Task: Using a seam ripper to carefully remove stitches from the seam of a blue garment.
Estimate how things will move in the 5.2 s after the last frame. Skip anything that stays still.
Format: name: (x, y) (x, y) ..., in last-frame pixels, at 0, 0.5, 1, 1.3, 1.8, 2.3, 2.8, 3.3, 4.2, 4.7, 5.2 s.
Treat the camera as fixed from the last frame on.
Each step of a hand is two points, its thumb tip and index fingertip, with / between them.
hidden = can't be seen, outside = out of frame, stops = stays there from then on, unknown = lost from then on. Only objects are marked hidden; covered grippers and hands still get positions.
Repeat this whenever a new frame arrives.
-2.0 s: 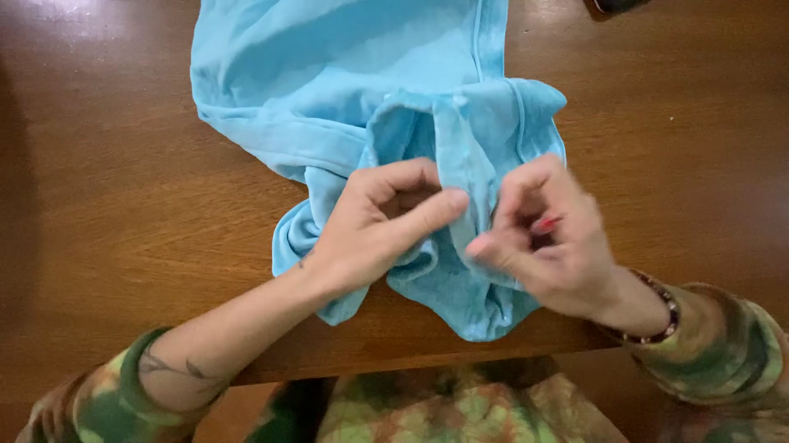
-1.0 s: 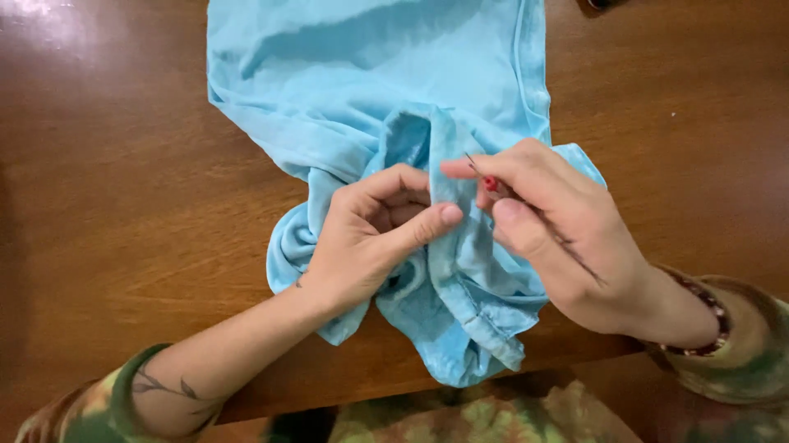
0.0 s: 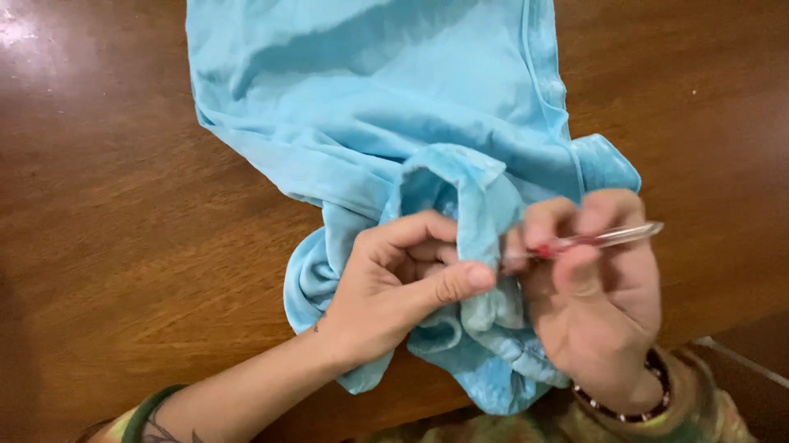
light blue garment: (407, 166) (409, 171) (409, 172) (407, 173) (408, 172) (408, 173) (408, 174) stops
clear and red seam ripper: (584, 242) (615, 259) (618, 271) (614, 274) (610, 273) (605, 272) (586, 260) (580, 268) (617, 269) (612, 285) (613, 294)
left hand: (484, 279)/(480, 259) (482, 279)/(492, 280) (481, 281)/(497, 280) (480, 282)/(500, 276) (479, 283)/(499, 276) (479, 280)/(491, 287) (481, 277)/(488, 291) (475, 266)/(485, 280) (465, 249)/(471, 261) (482, 286)/(490, 280) (481, 291)/(493, 277)
right hand: (575, 256)/(583, 237) (615, 265)/(625, 243) (606, 275)/(626, 252) (602, 279)/(625, 255) (595, 276)/(618, 253) (585, 274)/(610, 256) (573, 258)/(585, 248) (558, 261)/(572, 256) (626, 270)/(620, 253) (592, 286)/(622, 266) (585, 286)/(626, 273)

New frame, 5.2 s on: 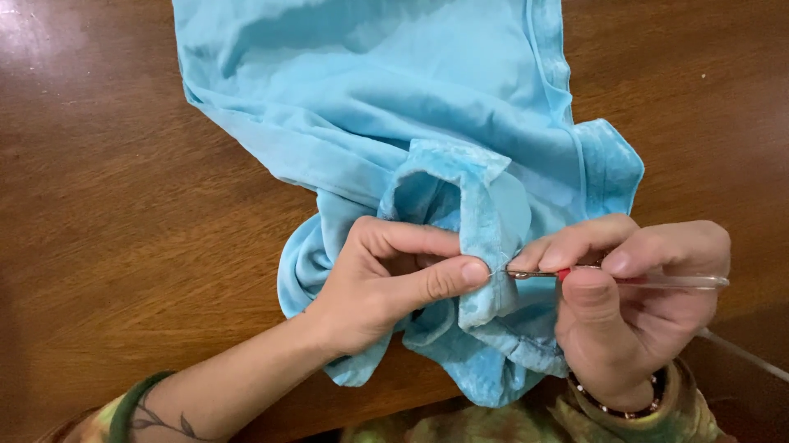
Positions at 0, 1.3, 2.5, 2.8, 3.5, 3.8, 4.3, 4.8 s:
light blue garment: (404, 160) (407, 160) (401, 160) (396, 158) (395, 163) (395, 163) (384, 157) (330, 169)
clear and red seam ripper: (614, 279) (610, 273) (546, 279) (596, 252) (560, 266) (561, 281) (680, 161) (651, 198)
curled thread scrap: hidden hidden hidden hidden hidden hidden (629, 151) (646, 149)
left hand: (477, 276)/(490, 262) (479, 277)/(490, 264) (455, 231)/(464, 214) (468, 247)/(470, 243) (485, 279)/(487, 285) (497, 304)/(473, 321) (428, 232)/(430, 246) (377, 258)/(378, 248)
right hand: (585, 271)/(628, 258) (581, 270)/(617, 254) (530, 284)/(533, 275) (601, 239)/(590, 242) (547, 238)/(525, 251) (577, 241)/(534, 256) (647, 137)/(645, 151) (656, 133)/(631, 114)

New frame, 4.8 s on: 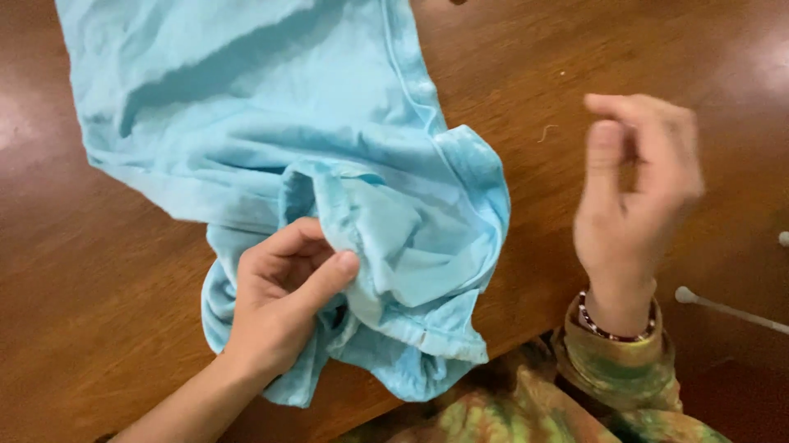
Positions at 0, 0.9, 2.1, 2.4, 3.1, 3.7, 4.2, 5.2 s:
light blue garment: (302, 172) (350, 168) stops
clear and red seam ripper: (613, 186) (549, 271) (545, 270) (544, 266) (525, 255) (515, 253) (514, 251) (583, 264)
left hand: (353, 258)/(354, 249) (429, 285)/(432, 270) (429, 288)/(433, 273) (430, 290)/(433, 273) (437, 283)/(439, 273) (437, 277)/(436, 271) (429, 272)/(438, 266) (431, 281)/(429, 266)
right hand: (610, 122)/(589, 107) (508, 284)/(556, 260) (508, 281)/(545, 256) (507, 280)/(543, 256) (503, 274)/(517, 251) (502, 261)/(505, 250) (504, 262)/(502, 252) (576, 287)/(579, 252)

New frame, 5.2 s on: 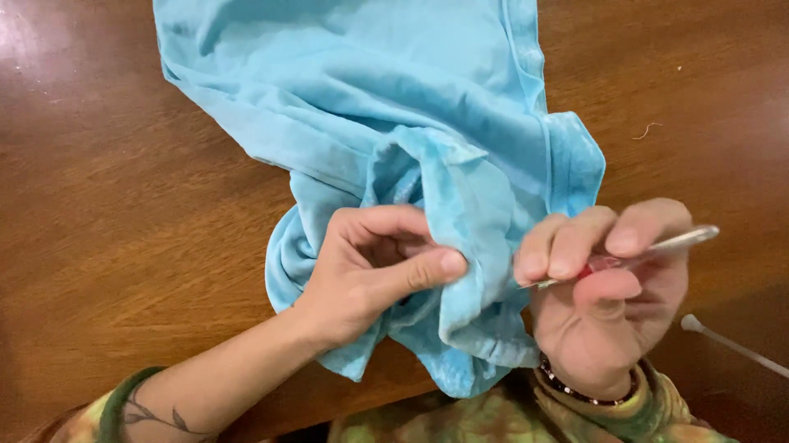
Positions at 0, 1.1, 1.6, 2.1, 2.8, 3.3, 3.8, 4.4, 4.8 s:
clear and red seam ripper: (619, 260) (592, 269) (570, 255) (596, 260) (593, 269) (588, 262) (587, 267) (576, 259) (570, 259)
left hand: (457, 268)/(455, 253) (466, 285)/(477, 259) (466, 283)/(481, 259) (467, 278)/(474, 260) (466, 281)/(474, 259) (464, 280)/(477, 258) (463, 279)/(473, 258) (465, 281)/(477, 257) (467, 279)/(481, 260)
right hand: (611, 282)/(614, 248) (552, 285)/(586, 265) (558, 276)/(560, 253) (561, 275)/(587, 255) (551, 279)/(582, 259) (555, 277)/(578, 253) (545, 279)/(577, 258) (546, 275)/(566, 253) (557, 281)/(564, 256)

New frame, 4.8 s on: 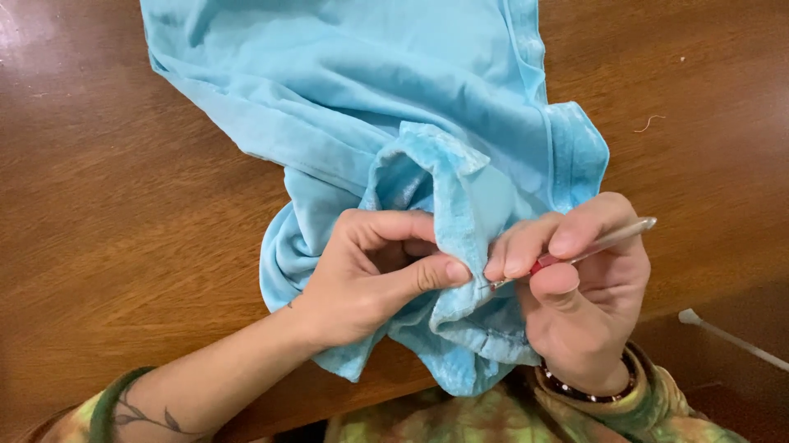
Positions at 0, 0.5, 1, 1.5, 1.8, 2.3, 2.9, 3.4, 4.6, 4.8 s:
light blue garment: (380, 144) (379, 144) (377, 147) (388, 149) (392, 149) (381, 151) (391, 149) (394, 157) (386, 157) (387, 158)
clear and red seam ripper: (568, 255) (640, 276) (560, 287) (711, 153) (655, 288) (546, 285) (597, 298) (646, 311) (594, 291) (592, 291)
short thread scrap: hidden hidden (486, 267) (595, 193) (649, 157) stops
left hand: (464, 276)/(477, 257) (461, 269)/(460, 257) (467, 277)/(455, 266) (457, 250)/(444, 229) (464, 267)/(440, 263) (472, 283)/(472, 257) (469, 268)/(470, 249) (477, 273)/(461, 266) (472, 278)/(471, 264) (471, 278)/(470, 263)
right hand: (555, 277)/(562, 251) (581, 264)/(567, 261) (511, 269)/(512, 266) (700, 153)/(685, 135) (583, 231)/(596, 226) (493, 266)/(503, 265) (631, 195)/(627, 207) (713, 347)/(625, 317) (536, 287)/(604, 278) (536, 287)/(601, 279)

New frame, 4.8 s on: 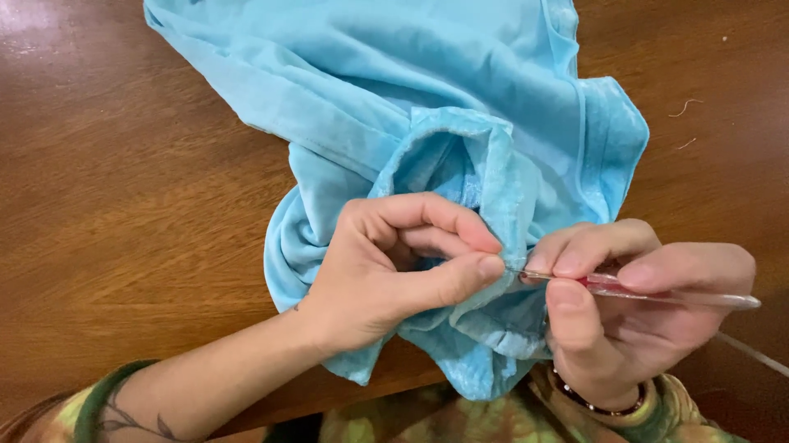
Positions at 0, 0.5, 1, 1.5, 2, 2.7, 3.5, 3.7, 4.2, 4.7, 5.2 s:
clear and red seam ripper: (634, 288) (633, 286) (638, 296) (613, 278) (584, 307) (621, 296) (611, 281) (608, 285) (600, 301) (602, 296) (618, 295)
left hand: (493, 268)/(492, 252) (495, 268)/(493, 251) (493, 270)/(492, 253) (493, 266)/(488, 251) (495, 264)/(487, 246) (491, 270)/(498, 232) (493, 272)/(501, 233) (495, 274)/(499, 238) (496, 272)/(497, 243) (480, 234)/(485, 199) (487, 248)/(480, 216)
right hand: (565, 282)/(644, 275) (564, 281)/(639, 271) (564, 288)/(644, 282) (558, 279)/(624, 266) (534, 325)/(587, 302) (561, 291)/(632, 283) (557, 282)/(620, 271) (554, 285)/(613, 273) (545, 297)/(602, 290) (548, 289)/(604, 282) (557, 277)/(621, 283)

